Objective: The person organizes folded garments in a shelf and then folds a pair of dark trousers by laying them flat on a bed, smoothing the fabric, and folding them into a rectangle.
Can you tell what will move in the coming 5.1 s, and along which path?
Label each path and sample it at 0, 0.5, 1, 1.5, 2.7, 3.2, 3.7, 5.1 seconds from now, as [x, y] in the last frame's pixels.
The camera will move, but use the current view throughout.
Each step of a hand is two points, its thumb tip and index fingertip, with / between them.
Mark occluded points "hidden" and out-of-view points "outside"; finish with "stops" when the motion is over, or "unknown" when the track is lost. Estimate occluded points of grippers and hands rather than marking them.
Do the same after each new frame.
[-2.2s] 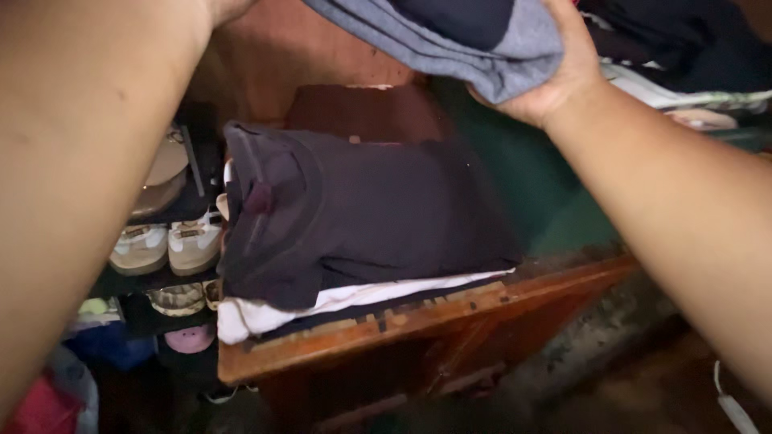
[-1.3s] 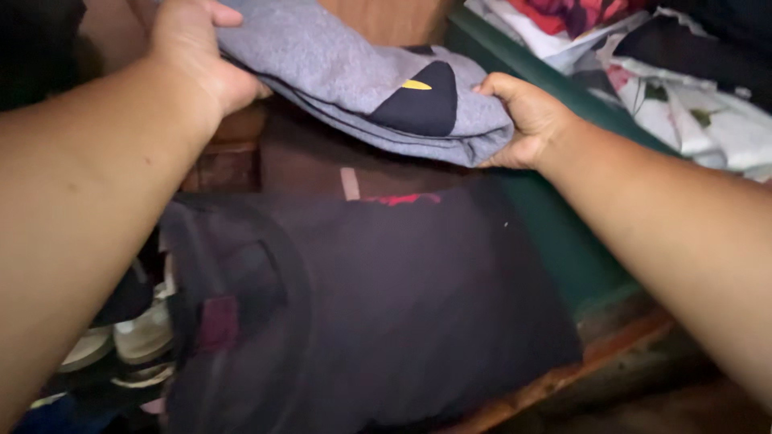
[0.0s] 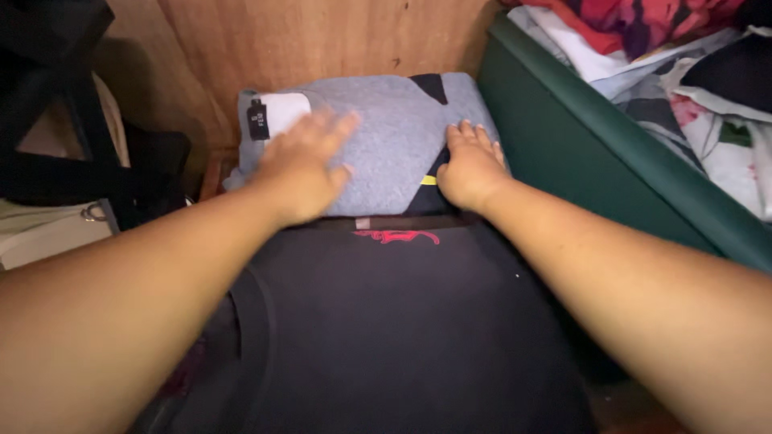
charcoal T-shirt with maroon neck label: [380, 338] [380, 338] [380, 338] [374, 389] outside outside [265, 121] [360, 178]
left hand: [338, 167]/[338, 112] [337, 196]/[327, 154] [341, 333]/[319, 276] [324, 340]/[300, 288] [70, 205]/[87, 231] [328, 166]/[346, 142] outside [220, 236]/[212, 236]
right hand: [448, 170]/[451, 127] [432, 193]/[441, 150] [470, 259]/[501, 228] [551, 380]/[512, 371] outside outside [526, 52]/[499, 51] [455, 229]/[498, 171]

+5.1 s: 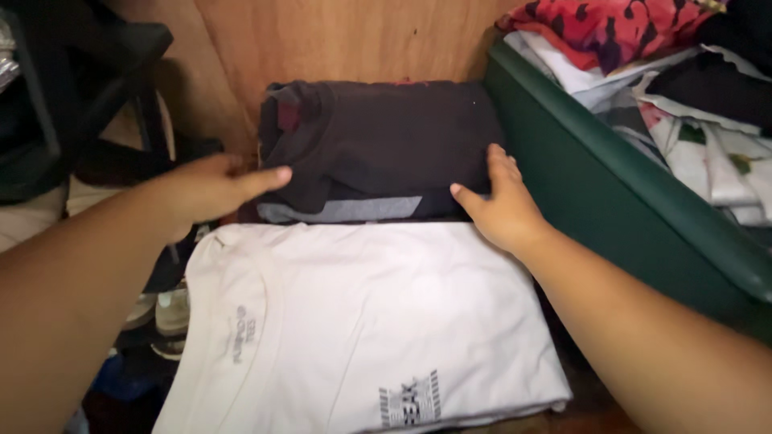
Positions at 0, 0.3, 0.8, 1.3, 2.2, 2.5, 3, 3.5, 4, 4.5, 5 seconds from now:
stack of folded shirts topped by a white printed T-shirt: [368, 325] [368, 325] [363, 431] outside [337, 395] [373, 205] outside [376, 27] [377, 22] [373, 32] [373, 30]
left hand: [283, 175]/[269, 187] [266, 258]/[264, 275] [271, 326]/[262, 350] [266, 331]/[287, 345] [210, 276]/[257, 259] [218, 130]/[271, 136] outside [293, 6]/[297, 34] [299, 16]/[293, 53] [297, 7]/[292, 45] [287, 35]/[278, 64]
right hand: [457, 189]/[490, 147] [469, 257]/[501, 248] [492, 288]/[491, 312] [490, 303]/[480, 324] [520, 263]/[493, 257] [546, 124]/[509, 135] outside [469, 36]/outside [419, 11]/outside [413, 31]/[436, 34] [414, 29]/[431, 35]

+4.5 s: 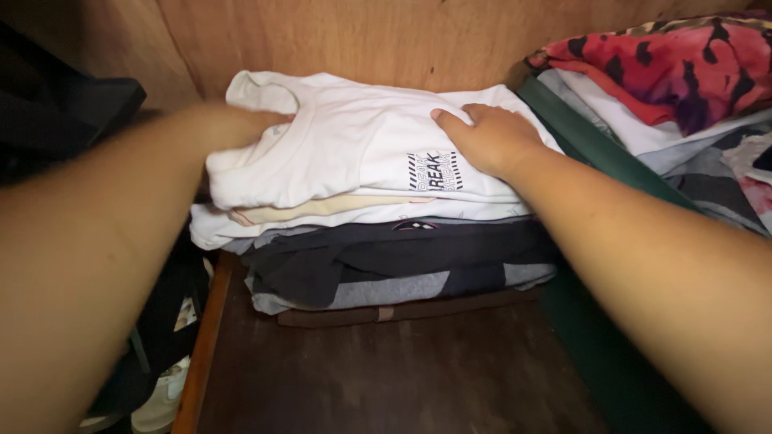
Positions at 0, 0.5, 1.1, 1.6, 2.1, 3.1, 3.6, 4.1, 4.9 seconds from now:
stack of folded shirts topped by a white printed T-shirt: [374, 154] [370, 160] [395, 247] [395, 247] [395, 247] hidden hidden hidden hidden
left hand: [292, 91]/[291, 128] [275, 128]/[270, 154] [211, 135]/[183, 107] outside unknown
right hand: [436, 118]/[468, 113] [438, 115]/[460, 115] [410, 116]/[419, 85] [159, 196]/[169, 138] unknown

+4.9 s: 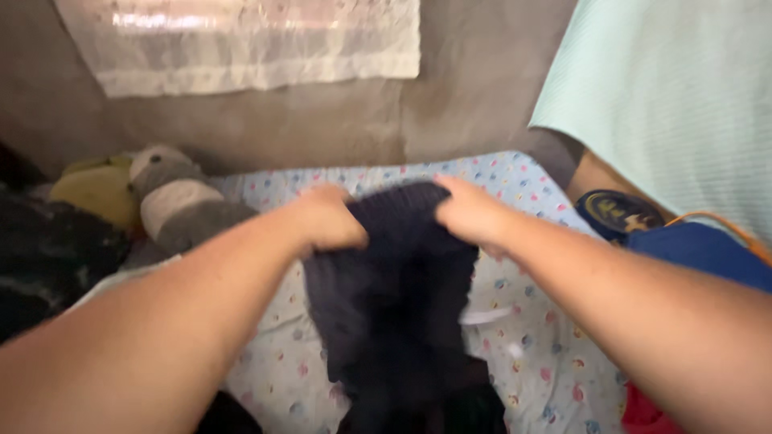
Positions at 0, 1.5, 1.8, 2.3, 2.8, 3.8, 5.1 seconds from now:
dark trousers: [396, 295] [413, 268] [449, 301] [465, 310] [424, 309] [439, 314] [446, 293]
left hand: [358, 237]/[352, 220] [470, 73]/[485, 111] [451, 86]/[462, 118] [378, 187]/[372, 161] [460, 194]/[478, 166] [397, 260]/[376, 248] [436, 195]/[445, 193]
right hand: [428, 217]/[418, 198] [438, 210]/[429, 191] [445, 299]/[433, 283] [456, 165]/[437, 179] [456, 222]/[432, 247] [449, 181]/[435, 191] [493, 137]/[473, 146]

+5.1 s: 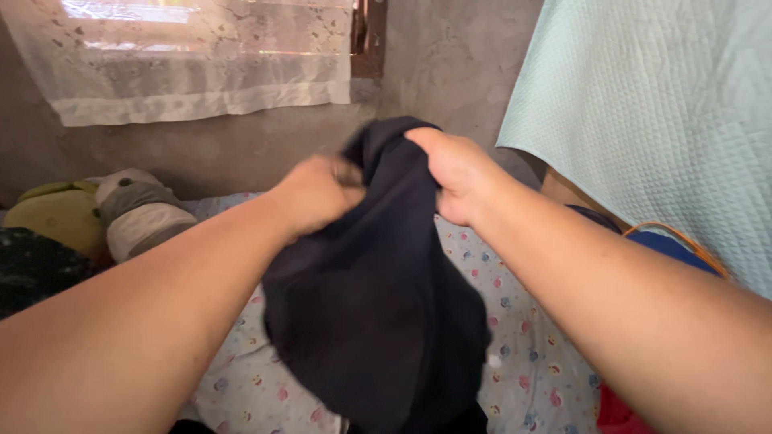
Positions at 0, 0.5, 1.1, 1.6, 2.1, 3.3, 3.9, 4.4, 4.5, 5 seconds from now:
dark trousers: [376, 283] [351, 280] [351, 280] [353, 276] [346, 287] [352, 272] [361, 278] [353, 286] [355, 288] [353, 281]
left hand: [360, 194]/[369, 192] [348, 189]/[341, 189] [305, 160]/[282, 162] [349, 101]/[340, 123] [345, 161]/[349, 134] [266, 96]/[286, 99] [305, 118]/[313, 110] [335, 145]/[343, 125] [328, 164]/[344, 143] [302, 124]/[303, 121]
right hand: [406, 138]/[391, 147] [402, 162]/[372, 185] [421, 176]/[406, 197] [357, 143]/[357, 146] [373, 140]/[356, 154] [359, 170]/[353, 159] [369, 98]/[358, 115] [377, 103]/[360, 130] [383, 103]/[365, 131] [410, 123]/[387, 147]

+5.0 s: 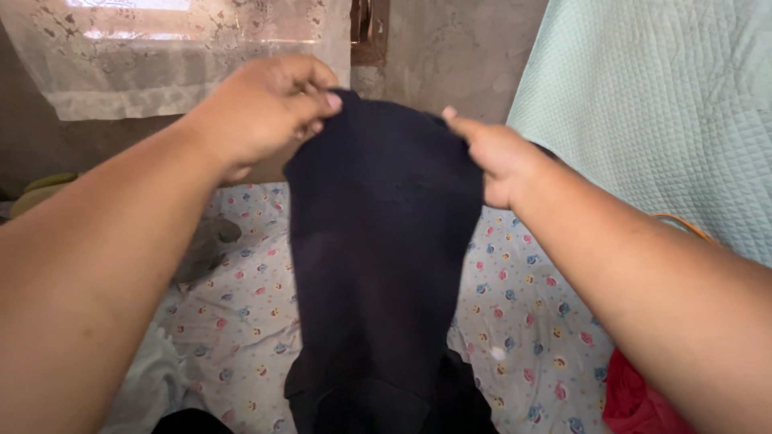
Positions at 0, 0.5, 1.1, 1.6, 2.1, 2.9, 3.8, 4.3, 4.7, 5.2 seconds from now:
dark trousers: [376, 265] [378, 263] [357, 280] [366, 286] [379, 274] [370, 273] [356, 241] [369, 274] [363, 275] [370, 282]
left hand: [335, 106]/[336, 104] [345, 82]/[337, 75] [353, 123]/[354, 119] [403, 144]/[401, 144] [328, 147]/[322, 152] [374, 185]/[384, 199] [322, 47]/[296, 68] [360, 130]/[344, 145] [342, 141]/[343, 163] [384, 154]/[364, 171]
right hand: [442, 110]/[417, 134] [371, 138]/[377, 112] [397, 170]/[379, 166] [410, 253]/[396, 241] [428, 123]/[424, 121] [405, 102]/[399, 102] [400, 172]/[398, 184] [402, 175]/[394, 179] [405, 166]/[382, 174] [418, 159]/[400, 137]

